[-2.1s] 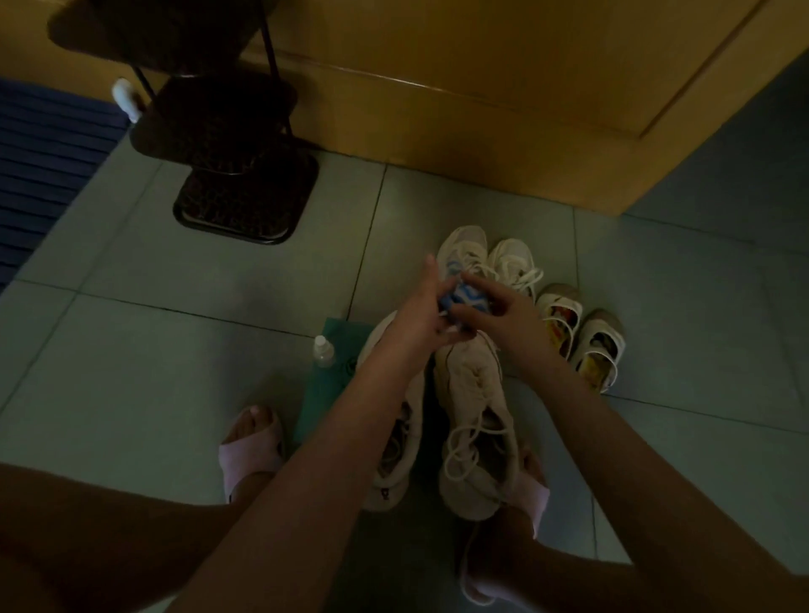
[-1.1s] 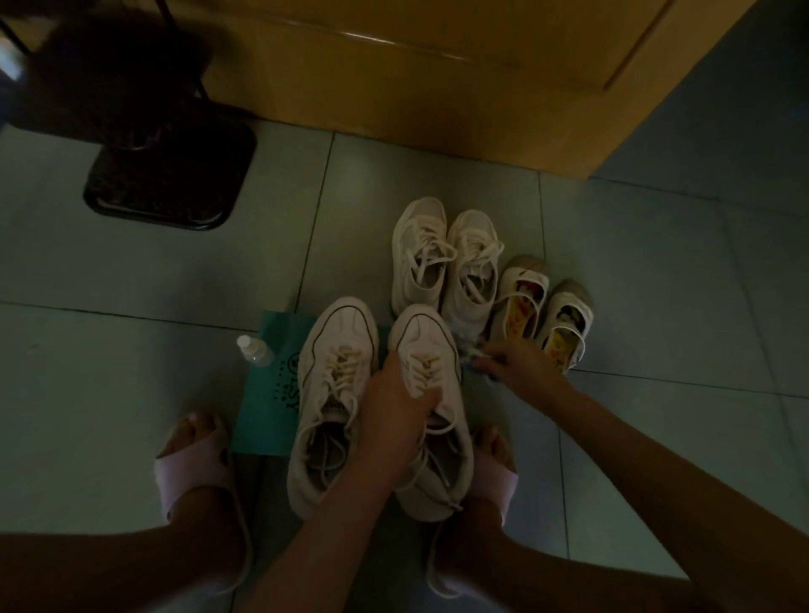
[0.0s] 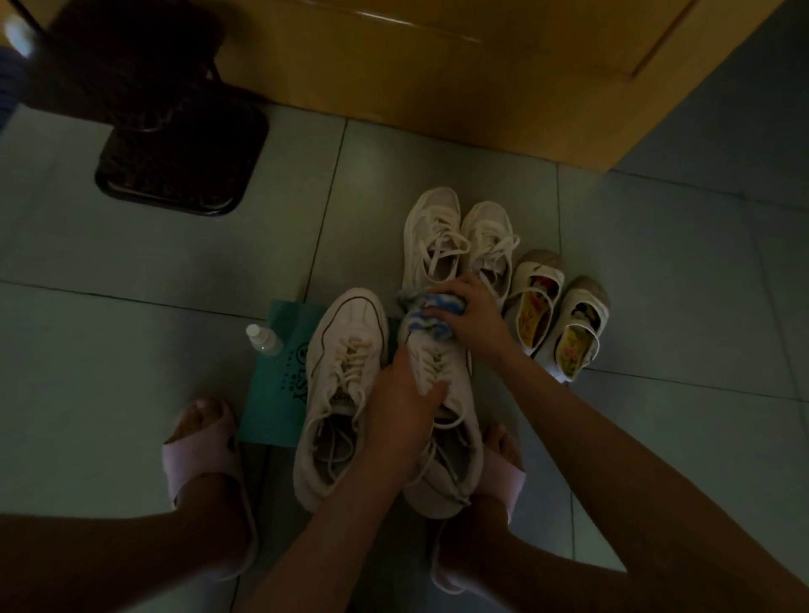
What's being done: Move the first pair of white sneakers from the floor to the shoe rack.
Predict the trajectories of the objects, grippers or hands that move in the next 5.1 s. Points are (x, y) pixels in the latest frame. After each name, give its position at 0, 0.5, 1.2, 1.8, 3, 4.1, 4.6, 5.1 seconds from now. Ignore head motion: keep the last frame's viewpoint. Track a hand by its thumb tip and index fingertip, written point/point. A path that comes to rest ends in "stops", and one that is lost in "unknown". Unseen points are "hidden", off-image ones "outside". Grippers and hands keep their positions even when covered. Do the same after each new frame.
blue and white cloth: (432, 312) (440, 307) (424, 311) (439, 301) (493, 338) (485, 319) (494, 321) (512, 327)
left hand: (447, 370)/(417, 332) (450, 371)/(420, 334) (448, 372)/(418, 333) (446, 374)/(417, 338) (446, 376)/(416, 339) (445, 379)/(425, 349) stops
right hand: (426, 312)/(429, 296) (423, 316)/(423, 294) (436, 326)/(423, 306) (447, 310)/(443, 290) (480, 337)/(484, 329) (482, 328)/(483, 308) (487, 324)/(486, 313) (498, 330)/(496, 341)

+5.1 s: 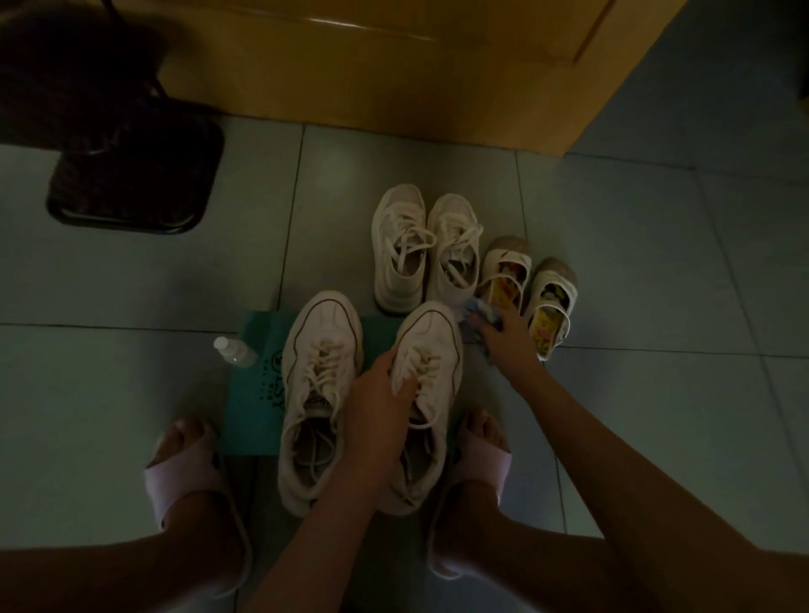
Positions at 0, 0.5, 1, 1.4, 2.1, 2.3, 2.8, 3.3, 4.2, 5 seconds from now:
blue and white cloth: (482, 313) (466, 343) (459, 322) (445, 400) (453, 352) (452, 402) (504, 377) (376, 274) (418, 315) (404, 401)
left hand: (412, 366)/(398, 341) (410, 364)/(399, 342) (439, 378)/(406, 348) (420, 381)/(404, 354) (406, 369)/(395, 356) (409, 371)/(395, 353) (424, 345)/(408, 336) (385, 264)/(374, 263) (415, 323)/(419, 307) (398, 402)/(413, 400)
right hand: (469, 318)/(468, 329) (458, 349)/(458, 340) (449, 327)/(450, 334) (441, 412)/(435, 381) (459, 371)/(449, 332) (455, 415)/(444, 370) (492, 389)/(486, 375) (371, 373)/(439, 328) (416, 376)/(444, 339) (426, 382)/(447, 344)

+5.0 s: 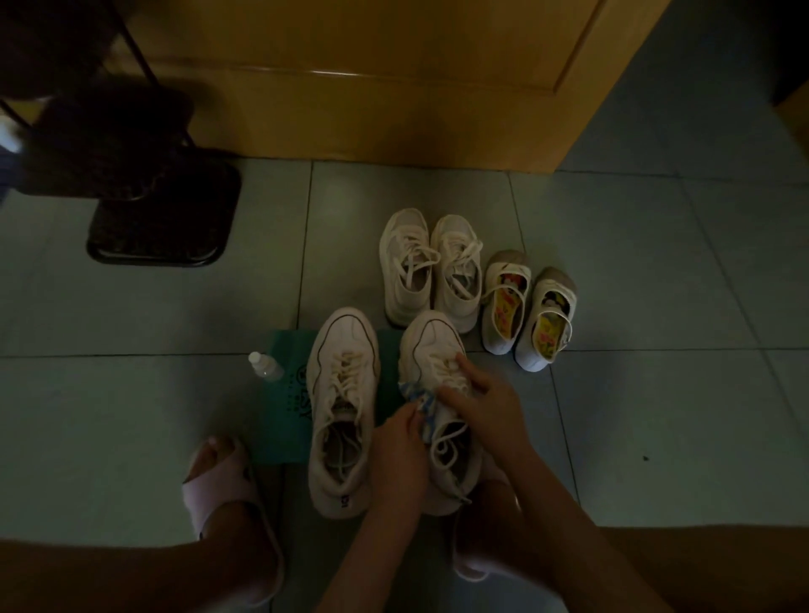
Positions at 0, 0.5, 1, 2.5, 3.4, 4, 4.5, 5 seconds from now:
blue and white cloth: (421, 403) (452, 334) (437, 299) (414, 442) (456, 550) (515, 520) (471, 436) (517, 447)
white sneaker with dark trim: (442, 404) (436, 411) (435, 408) (438, 408) (444, 433) (444, 426) (455, 403) (446, 405)
left hand: (415, 404)/(429, 402) (443, 333)/(455, 315) (434, 304)/(435, 293) (414, 463)/(421, 447) (424, 508)/(465, 544) (447, 480)/(450, 446) (464, 386)/(466, 391) (450, 389)/(448, 390)
right hand: (439, 384)/(457, 349) (436, 381)/(456, 347) (434, 380)/(456, 346) (434, 378)/(449, 353) (423, 558)/(419, 541) (528, 520)/(540, 501) (446, 450)/(474, 403) (509, 442)/(521, 422)

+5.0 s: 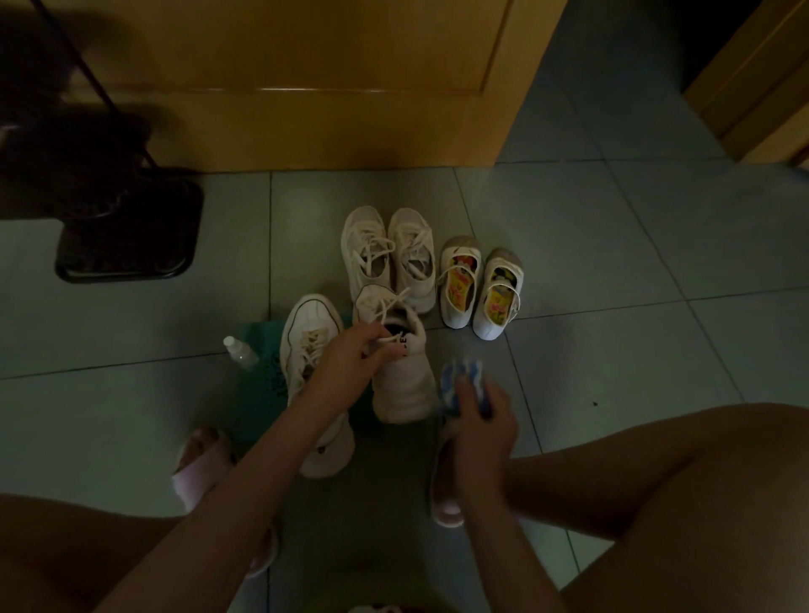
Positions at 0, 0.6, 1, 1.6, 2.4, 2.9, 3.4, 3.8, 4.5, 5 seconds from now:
blue and white cloth: (463, 386) (441, 377) (441, 379) (443, 369) (445, 356) (442, 376) (298, 335) (242, 400) (238, 403) (234, 406)
white sneaker with dark trim: (396, 351) (392, 365) (392, 366) (393, 366) (407, 373) (395, 364) (385, 374) stops
left hand: (400, 341)/(399, 343) (405, 400)/(401, 390) (426, 406)/(382, 357) (422, 396)/(375, 347) (415, 413)/(382, 360) (423, 401)/(387, 358) (296, 318)/(297, 305) (242, 384)/(236, 375) (287, 377)/(300, 355) (309, 361)/(313, 357)
right hand: (455, 381)/(466, 366) (437, 374)/(435, 370) (434, 373)/(436, 368) (438, 376)/(437, 366) (433, 363)/(429, 352) (440, 373)/(434, 378) (316, 335)/(307, 309) (328, 325)/(315, 313) (322, 368)/(314, 363) (331, 310)/(332, 316)

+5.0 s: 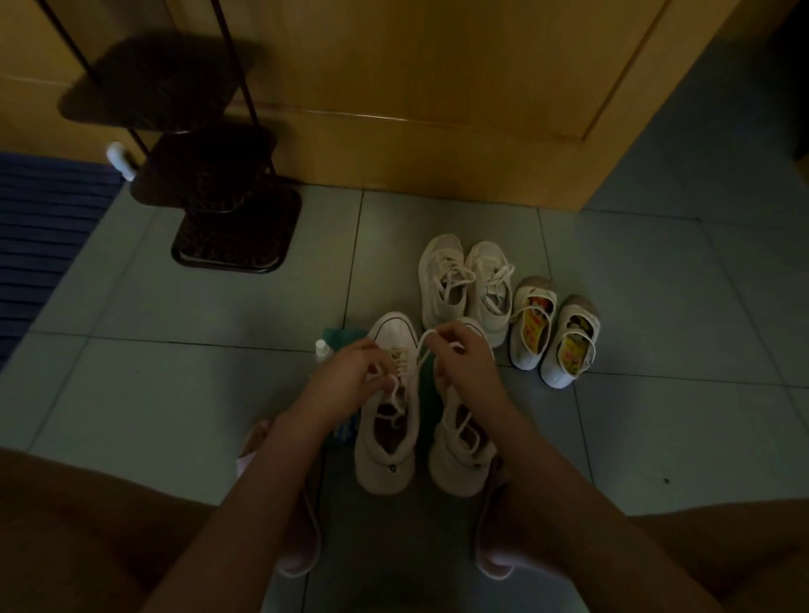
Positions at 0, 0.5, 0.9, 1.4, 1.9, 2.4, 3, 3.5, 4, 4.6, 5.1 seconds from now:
left hand: (395, 378)/(398, 375) (390, 307)/(398, 313) (407, 320)/(410, 308) (396, 318)/(398, 317) (395, 329)/(398, 321) (395, 323)/(399, 318) (391, 326)/(390, 316) (392, 319)/(395, 315) (355, 347)/(334, 370) (377, 398)/(374, 386) (351, 365)/(353, 380)
right hand: (427, 333)/(427, 340) (444, 301)/(435, 316) (425, 290)/(420, 289) (418, 316)/(421, 324) (415, 339)/(408, 339) (407, 333)/(396, 315) (456, 302)/(450, 298) (410, 335)/(407, 328) (434, 368)/(429, 347) (419, 370)/(414, 369) (437, 372)/(437, 373)

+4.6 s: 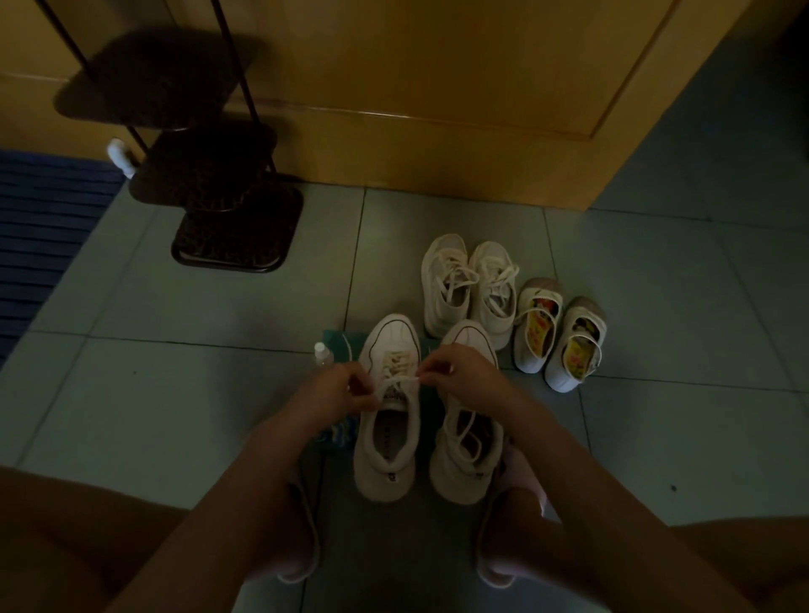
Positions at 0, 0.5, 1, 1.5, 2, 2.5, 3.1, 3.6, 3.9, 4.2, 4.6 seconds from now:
left hand: (377, 403)/(373, 391) (350, 368)/(352, 384) (353, 335)/(376, 349) (397, 352)/(414, 351) (399, 350)/(410, 361) (388, 348)/(399, 351) (396, 368)/(399, 357) (391, 362)/(393, 358) (353, 362)/(353, 366) (334, 366)/(336, 369) (342, 368)/(338, 370)
right hand: (420, 374)/(414, 374) (439, 377)/(438, 377) (436, 390)/(433, 383) (397, 344)/(405, 348) (400, 341)/(395, 339) (407, 351)/(408, 350) (397, 368)/(394, 363) (407, 358)/(402, 352) (442, 373)/(435, 374) (442, 372)/(443, 374) (450, 375)/(443, 368)

